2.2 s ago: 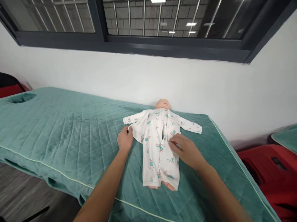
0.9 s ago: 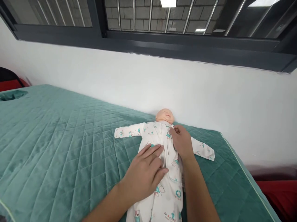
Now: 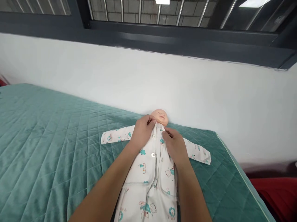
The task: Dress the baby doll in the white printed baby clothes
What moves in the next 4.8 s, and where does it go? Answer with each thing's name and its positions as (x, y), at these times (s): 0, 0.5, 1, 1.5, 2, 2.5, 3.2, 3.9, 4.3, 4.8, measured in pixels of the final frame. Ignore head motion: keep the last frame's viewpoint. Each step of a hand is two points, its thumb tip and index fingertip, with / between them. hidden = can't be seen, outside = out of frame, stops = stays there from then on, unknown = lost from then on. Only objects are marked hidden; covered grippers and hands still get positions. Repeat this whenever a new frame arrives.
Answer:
left hand: (154, 121)/(157, 123) (157, 126)/(160, 127) (157, 127)/(160, 127) (157, 128)/(158, 128) (160, 129)/(159, 127) (157, 132)/(158, 123) (157, 132)/(159, 126) (158, 130)/(159, 126) (158, 133)/(159, 125) (156, 130)/(162, 129)
right hand: (164, 131)/(161, 128) (164, 130)/(159, 126) (164, 130)/(159, 127) (158, 132)/(159, 129) (159, 133)/(158, 130) (157, 133)/(159, 131) (160, 133)/(160, 129) (161, 133)/(159, 129) (161, 133)/(160, 129) (162, 130)/(160, 130)

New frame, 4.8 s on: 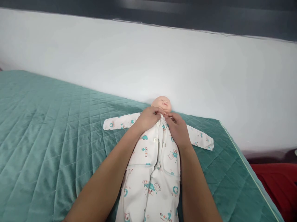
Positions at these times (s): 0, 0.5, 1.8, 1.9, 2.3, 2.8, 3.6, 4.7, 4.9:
left hand: (159, 116)/(166, 115) (161, 112)/(164, 116) (158, 127)/(158, 128) (162, 124)/(161, 125) (161, 126)/(161, 124) (160, 126)/(161, 123) (161, 125)/(164, 123) (157, 128)/(166, 121) (155, 129)/(165, 123)
right hand: (166, 116)/(164, 117) (165, 116)/(161, 116) (166, 122)/(171, 131) (166, 121)/(169, 130) (164, 122)/(165, 129) (164, 121)/(164, 128) (166, 123)/(165, 126) (166, 121)/(167, 124) (165, 122)/(167, 128)

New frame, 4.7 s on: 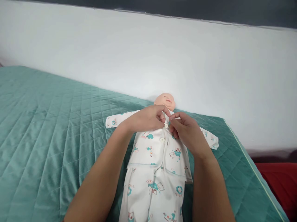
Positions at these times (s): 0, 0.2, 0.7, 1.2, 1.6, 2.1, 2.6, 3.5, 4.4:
left hand: (161, 126)/(171, 120) (160, 127)/(170, 121) (160, 126)/(167, 123) (161, 125)/(168, 125) (166, 127)/(164, 128) (164, 125)/(164, 129) (162, 144)/(161, 147) (165, 146)/(158, 144) (160, 147)/(158, 145)
right hand: (171, 119)/(171, 123) (170, 120)/(171, 127) (171, 121)/(175, 131) (170, 119)/(176, 130) (164, 136)/(180, 145) (165, 144)/(175, 153) (167, 142)/(167, 145) (160, 150)/(163, 145) (169, 142)/(169, 145)

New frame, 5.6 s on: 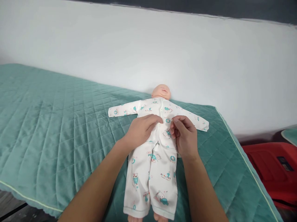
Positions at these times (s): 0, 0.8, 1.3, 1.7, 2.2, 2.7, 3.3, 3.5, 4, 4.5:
white printed baby pants: (152, 178) (152, 178) (152, 178) (152, 178) (152, 178) (152, 178) (152, 178) (152, 178) (152, 178) (155, 169)
left hand: (153, 123)/(163, 125) (150, 126)/(157, 129) (159, 123)/(162, 121) (157, 125)/(158, 126) (154, 122)/(155, 122) (119, 114)/(118, 104) (106, 111)/(110, 101) (106, 114)/(109, 106) (129, 206)/(136, 196) (154, 203)/(157, 200)
right hand: (174, 119)/(174, 122) (174, 118)/(174, 122) (174, 119)/(174, 122) (174, 118)/(174, 121) (165, 130)/(167, 119) (189, 145)/(191, 133) (198, 130)/(205, 123) (199, 130)/(206, 124) (176, 211)/(184, 185) (171, 213)/(169, 192)

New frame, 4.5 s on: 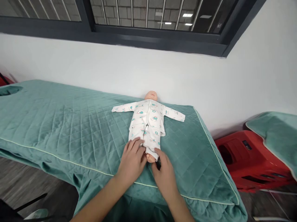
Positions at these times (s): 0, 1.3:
left hand: (144, 153)/(146, 153) (127, 158)/(129, 159)
right hand: (154, 159)/(153, 149) (141, 156)/(136, 153)

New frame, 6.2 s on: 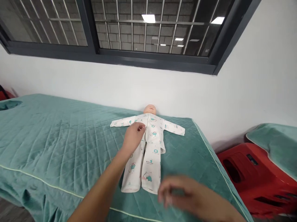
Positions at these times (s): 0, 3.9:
left hand: (145, 128)/(146, 130) (152, 198)/(156, 178)
right hand: (171, 182)/(166, 179) (173, 201)/(157, 187)

